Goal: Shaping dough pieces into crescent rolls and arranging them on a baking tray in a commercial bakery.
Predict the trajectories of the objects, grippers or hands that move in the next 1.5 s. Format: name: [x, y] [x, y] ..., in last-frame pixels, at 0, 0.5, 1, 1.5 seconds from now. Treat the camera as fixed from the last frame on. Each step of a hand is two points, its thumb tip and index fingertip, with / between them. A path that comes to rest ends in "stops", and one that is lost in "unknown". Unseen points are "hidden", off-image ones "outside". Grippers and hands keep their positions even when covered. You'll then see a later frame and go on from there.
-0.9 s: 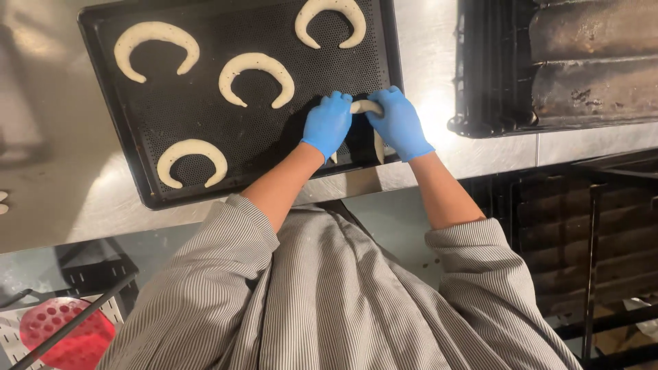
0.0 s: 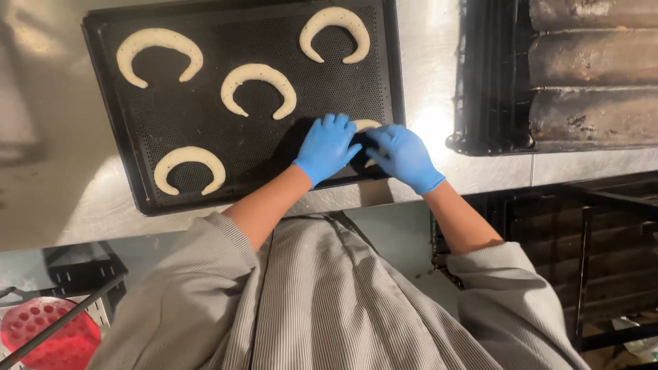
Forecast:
crescent-shaped dough piece: [363, 126] [361, 132] [336, 145] [336, 145]
black perforated baking tray: [250, 105] [250, 105] [250, 105] [219, 197]
left hand: [358, 152]/[350, 133] [344, 138]/[345, 128] [251, 166]/[226, 143] [127, 255]/[117, 240]
right hand: [367, 157]/[365, 136] [368, 141]/[370, 125] [386, 154]/[395, 162] [388, 200]/[390, 207]

